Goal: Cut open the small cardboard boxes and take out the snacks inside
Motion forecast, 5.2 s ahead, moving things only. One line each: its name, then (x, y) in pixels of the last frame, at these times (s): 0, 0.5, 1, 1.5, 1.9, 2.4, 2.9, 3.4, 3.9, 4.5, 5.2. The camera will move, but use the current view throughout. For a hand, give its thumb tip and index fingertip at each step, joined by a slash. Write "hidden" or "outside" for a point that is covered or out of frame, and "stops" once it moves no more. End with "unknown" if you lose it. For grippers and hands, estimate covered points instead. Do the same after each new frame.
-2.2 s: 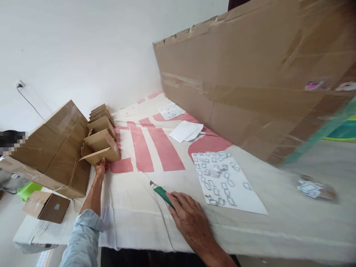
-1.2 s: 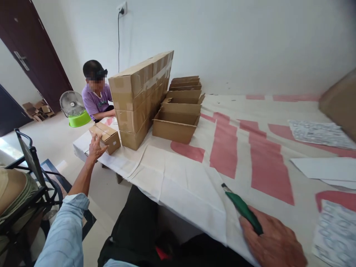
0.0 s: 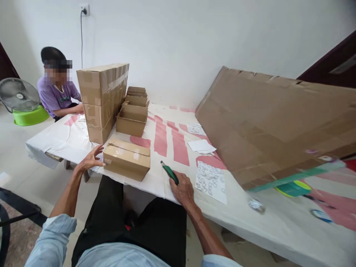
small taped cardboard box: (127, 159) (134, 162) (141, 161) (145, 161) (147, 162) (148, 161) (154, 160) (133, 155) (134, 155) (135, 155) (144, 158)
small white sticker: hidden hidden (126, 154) (142, 157) (144, 157) (145, 156) (160, 141) hidden hidden hidden hidden
left hand: (105, 164)/(105, 146) (116, 169)/(115, 145) (132, 175)/(126, 146) (150, 178)/(140, 146) (151, 179)/(143, 146) (151, 179)/(143, 147) (151, 179)/(144, 147) (122, 162)/(113, 141) unknown
right hand: (172, 179)/(171, 172) (160, 168)/(157, 163) (171, 163)/(169, 161) (143, 157)/(146, 159) (146, 157)/(144, 160) (147, 157)/(146, 162) (162, 144)/(163, 150) (234, 176)/(231, 181) (229, 188)/(223, 189) (218, 182)/(214, 185) (216, 167)/(209, 164)

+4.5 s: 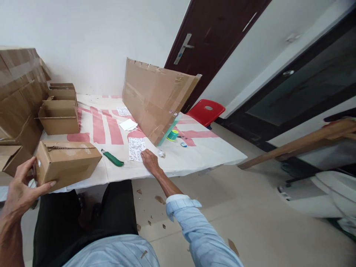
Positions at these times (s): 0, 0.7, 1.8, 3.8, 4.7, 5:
small taped cardboard box: (67, 165) (73, 165) (59, 179) (50, 186) (72, 184) (72, 186)
green utility knife: (113, 158) (113, 158) (113, 158) (113, 158) (106, 161) (106, 157)
left hand: (52, 178)/(37, 157) (63, 184)/(45, 160) (39, 198)/(22, 172) unknown
right hand: (142, 154)/(140, 157) (131, 147)/(128, 146) (96, 163)/(95, 161) (78, 175)/(72, 173) (106, 162)/(105, 160) (112, 159)/(110, 159)

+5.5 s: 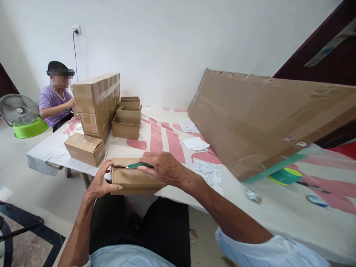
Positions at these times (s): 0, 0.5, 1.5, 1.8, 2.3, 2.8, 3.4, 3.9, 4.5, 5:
small taped cardboard box: (136, 178) (134, 176) (127, 169) (129, 170) (132, 171) (134, 170) (136, 168) (131, 164) (131, 165) (136, 167)
green utility knife: (139, 165) (146, 163) (171, 173) stops
left hand: (121, 187)/(117, 164) (120, 185)/(115, 163) (115, 170)/(111, 153) (117, 171)/(113, 153) (120, 177)/(116, 155) (121, 177)/(116, 153) (121, 182)/(116, 151) (121, 174)/(114, 149) (123, 178)/(116, 151) (124, 180)/(117, 151)
right hand: (138, 166)/(139, 167) (146, 164)/(152, 163) (162, 157)/(157, 156) (143, 160)/(140, 161) (126, 149)/(127, 154) (134, 161)/(134, 163) (146, 187)/(139, 183) outside/(123, 256) (143, 167)/(139, 160) (150, 159)/(147, 161)

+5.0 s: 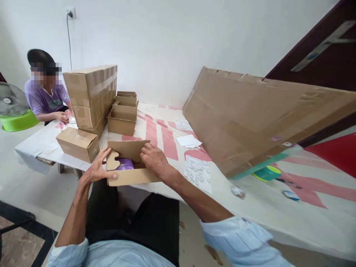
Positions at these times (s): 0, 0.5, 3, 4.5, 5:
purple snack pack: (126, 164) (123, 166) hidden (119, 130) (125, 127)
right hand: (145, 156)/(142, 158) (132, 168)/(131, 165) unknown

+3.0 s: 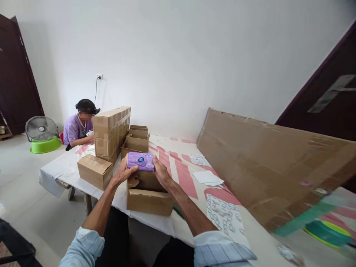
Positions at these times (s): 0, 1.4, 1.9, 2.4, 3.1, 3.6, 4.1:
small taped cardboard box: (149, 194) (151, 195) (151, 198) (149, 175) (134, 163) (134, 156) (136, 147)
purple snack pack: hidden (134, 159) (140, 156) (145, 153) hidden hidden hidden

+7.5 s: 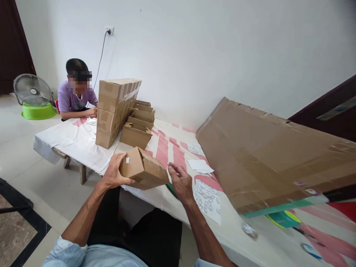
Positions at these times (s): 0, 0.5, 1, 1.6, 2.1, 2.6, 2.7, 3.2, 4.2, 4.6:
small taped cardboard box: (143, 169) (141, 169) (137, 171) (135, 172) (136, 174) (136, 174) (136, 174) (137, 174) (136, 168) (139, 166)
green utility knife: (172, 190) (172, 190) (172, 190) (176, 174) (143, 159) (135, 156) (134, 156) (141, 157) hidden hidden
left hand: (133, 182)/(129, 153) (135, 183)/(132, 158) (122, 181)/(121, 157) (122, 179)/(117, 161) (122, 178)/(120, 162) (122, 179)/(122, 161) (122, 179)/(122, 161) (122, 179)/(122, 160) (119, 169)/(120, 150) (118, 165)/(119, 149)
right hand: (169, 166)/(166, 164) (150, 159)/(145, 157) (165, 175)/(164, 175) (179, 179)/(175, 180) (144, 159)/(144, 163) (137, 157)/(137, 159) (136, 156)/(137, 158) (139, 157)/(141, 157) (157, 167)/(155, 162) (154, 183)/(152, 183)

